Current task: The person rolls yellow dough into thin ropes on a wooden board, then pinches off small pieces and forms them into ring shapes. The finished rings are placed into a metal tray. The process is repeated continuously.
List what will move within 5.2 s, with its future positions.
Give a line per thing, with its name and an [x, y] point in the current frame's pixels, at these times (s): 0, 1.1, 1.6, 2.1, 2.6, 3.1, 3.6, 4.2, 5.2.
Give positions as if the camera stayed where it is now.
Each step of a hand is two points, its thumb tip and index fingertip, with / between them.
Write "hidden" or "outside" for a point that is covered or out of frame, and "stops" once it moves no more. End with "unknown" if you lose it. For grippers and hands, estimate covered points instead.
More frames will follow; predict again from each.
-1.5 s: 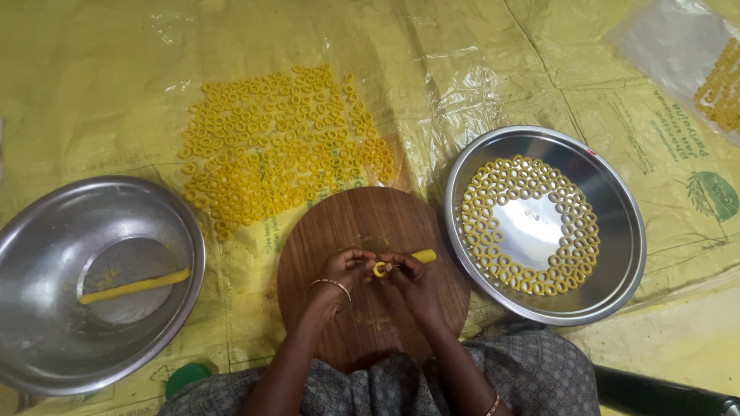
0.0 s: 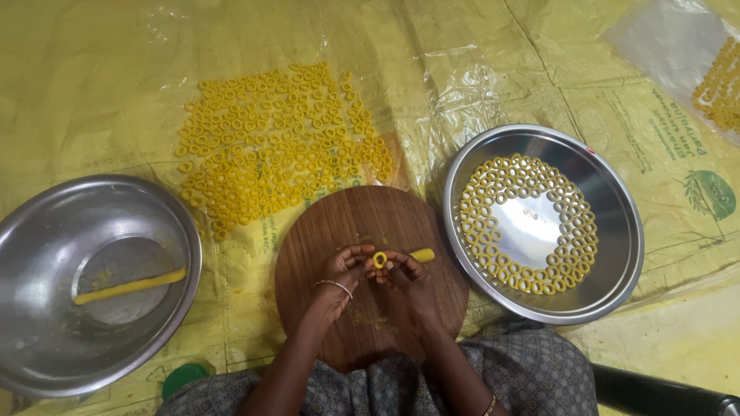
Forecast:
left hand: [373, 261]/[372, 250] [373, 258]/[374, 251] [378, 261]/[376, 250] [378, 261]/[375, 249] [383, 267]/[380, 254] [379, 264]/[378, 261] [378, 268]/[379, 267] [381, 259]/[380, 256] [378, 263]/[378, 259]
right hand: [390, 264]/[383, 255] [395, 261]/[387, 251] [397, 259]/[391, 255] [401, 257]/[391, 253] [394, 265]/[388, 258] [393, 266]/[389, 260] [388, 270]/[386, 259] [514, 219]/[514, 215] [519, 242]/[516, 241]

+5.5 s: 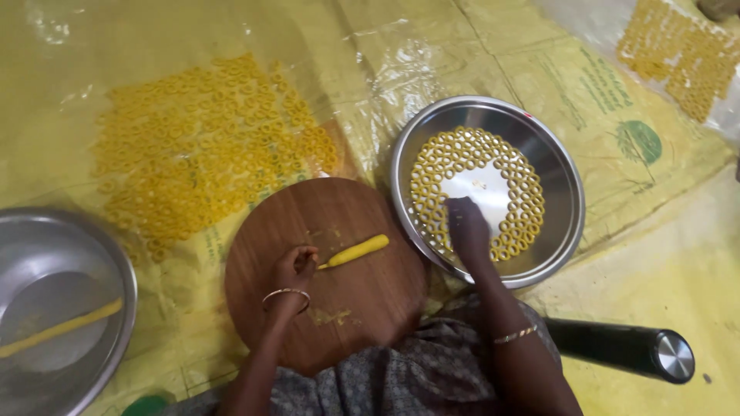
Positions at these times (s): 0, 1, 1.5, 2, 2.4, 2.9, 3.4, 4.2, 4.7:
tapered yellow dough rope: [355, 252] [331, 269] [318, 259] [318, 257] [324, 271] [326, 274] [330, 276] [331, 255] [332, 258]
left hand: [315, 257]/[315, 251] [287, 269]/[289, 263] [286, 263]/[282, 255] [288, 260]/[283, 255] [291, 259]/[285, 257] [290, 258]/[285, 257] [290, 262]/[286, 259] stops
right hand: [447, 213]/[444, 205] [330, 293]/[320, 265] [297, 281]/[293, 248] [297, 278]/[295, 243] [305, 304]/[307, 267] [311, 310]/[312, 273] [313, 308]/[317, 271] [308, 275]/[313, 239] [314, 277]/[318, 242]

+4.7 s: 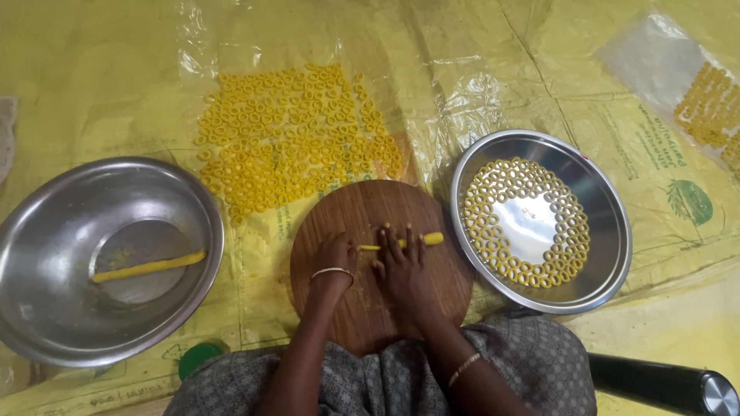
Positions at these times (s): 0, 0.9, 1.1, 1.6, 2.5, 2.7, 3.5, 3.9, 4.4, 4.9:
tapered yellow dough rope: [402, 243] [410, 256] [407, 242] [411, 248] [414, 256] [412, 244] [415, 256] stops
left hand: [358, 248]/[350, 245] [357, 249]/[351, 248] [357, 248]/[354, 247] [359, 249]/[352, 248] [357, 247]/[352, 245] [356, 249]/[352, 246] [358, 247]/[352, 246] [357, 248]/[352, 246] [357, 247]/[353, 245] [362, 268]/[367, 252]
right hand: [374, 262]/[383, 231] [385, 286]/[394, 253] [382, 261]/[390, 229] [388, 269]/[396, 239] [394, 287]/[404, 254] [393, 263]/[400, 232] [376, 281]/[380, 250] [365, 290]/[375, 257] [359, 281]/[365, 247] [412, 258]/[410, 244]

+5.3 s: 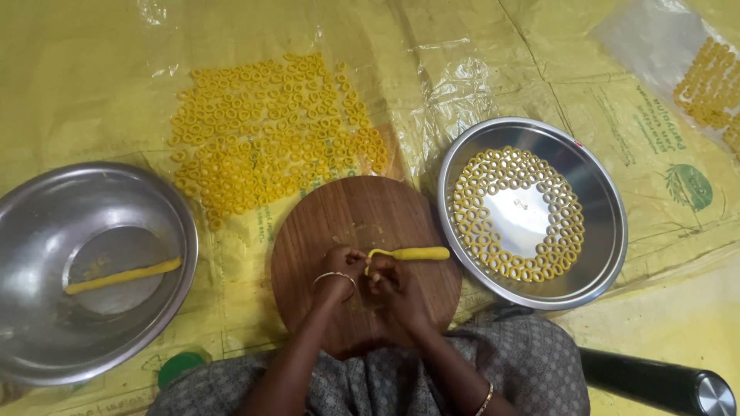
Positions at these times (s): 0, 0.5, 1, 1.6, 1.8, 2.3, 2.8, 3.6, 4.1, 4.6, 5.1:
left hand: [368, 259]/[363, 259] [373, 254]/[367, 262] [375, 264]/[371, 251] [341, 261]/[347, 242] [340, 244]/[342, 237] [340, 242]/[341, 235] [340, 239]/[339, 236] [339, 242]/[339, 233] [347, 270]/[352, 255] [370, 262]/[364, 265] [371, 259]/[369, 258]
right hand: [376, 277]/[375, 267] [378, 276]/[377, 273] [379, 284]/[371, 274] [367, 285]/[369, 256] [357, 276]/[362, 245] [347, 278]/[354, 248] [343, 282]/[350, 247] [343, 282]/[346, 250] [421, 265]/[414, 255] [373, 279]/[372, 273] [386, 275]/[383, 269]

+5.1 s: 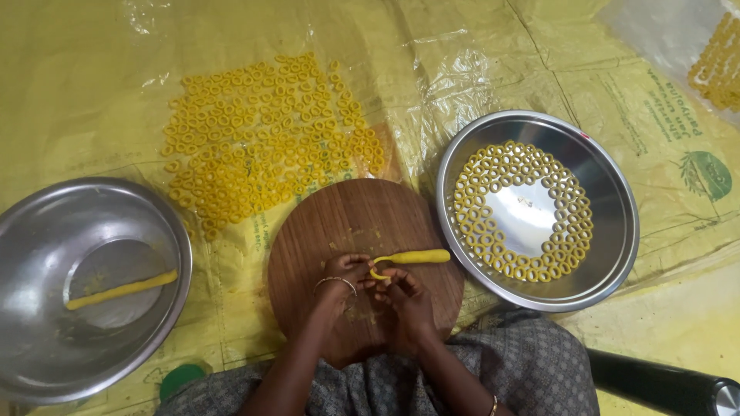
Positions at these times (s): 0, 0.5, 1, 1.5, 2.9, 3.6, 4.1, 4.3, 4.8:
tapered yellow dough rope: [410, 257] [412, 257] [417, 257] [419, 255] [422, 256] stops
small yellow dough ring: hidden hidden [378, 272] [378, 271] [358, 258] [371, 264] stops
left hand: [372, 262]/[370, 259] [375, 262]/[374, 260] [377, 262]/[377, 262] [377, 263]/[377, 262] [358, 249]/[357, 246] [369, 251]/[373, 251] [371, 252]/[372, 252] [373, 254]/[371, 245] [372, 256]/[375, 250]
right hand: [386, 280]/[383, 273] [390, 273]/[386, 268] [390, 274]/[382, 266] [393, 270]/[388, 254] [378, 272]/[377, 263] [383, 262]/[378, 258] [383, 259]/[379, 253] stops

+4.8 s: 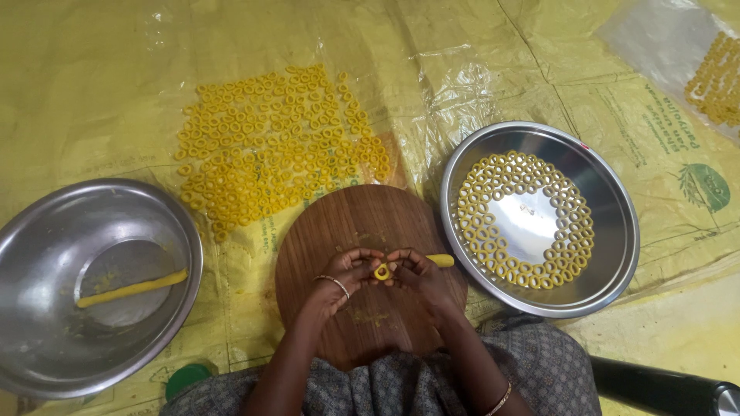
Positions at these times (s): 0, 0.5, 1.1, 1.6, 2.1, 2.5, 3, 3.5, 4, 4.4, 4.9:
right hand: [394, 265]/[389, 260] [394, 266]/[391, 261] [395, 263]/[392, 256] [393, 269]/[389, 261] [394, 267]/[388, 260] [395, 268]/[388, 261] [395, 265]/[387, 260] [397, 266]/[393, 259] [492, 230]/[493, 219] [547, 252]/[541, 249] [537, 253]/[532, 251]

